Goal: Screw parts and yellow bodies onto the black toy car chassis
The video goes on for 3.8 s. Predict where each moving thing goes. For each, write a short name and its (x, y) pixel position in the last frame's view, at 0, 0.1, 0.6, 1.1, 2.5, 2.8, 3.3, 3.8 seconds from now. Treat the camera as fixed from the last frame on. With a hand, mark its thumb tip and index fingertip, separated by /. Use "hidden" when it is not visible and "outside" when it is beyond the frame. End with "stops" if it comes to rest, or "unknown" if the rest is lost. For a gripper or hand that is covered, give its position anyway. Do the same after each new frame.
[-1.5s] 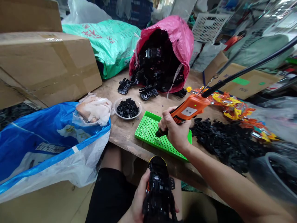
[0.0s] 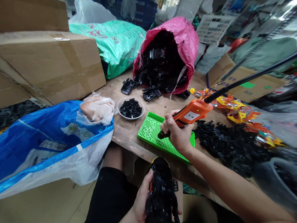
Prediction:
orange electric screwdriver: (188, 115) (189, 116) (192, 113) (238, 132) (231, 171) (231, 171) (217, 165) (212, 159)
left hand: (152, 167)/(176, 185) (152, 167)/(176, 185) (153, 167)/(176, 185) (153, 169)/(178, 187) (153, 169)/(178, 180) (152, 168)/(176, 179) stops
right hand: (166, 115)/(171, 116) (166, 115)/(171, 116) (168, 113)/(172, 114) (187, 129)/(195, 128) (183, 163)/(187, 166) (181, 163)/(186, 165) (175, 159)/(180, 162) (173, 155)/(179, 156)

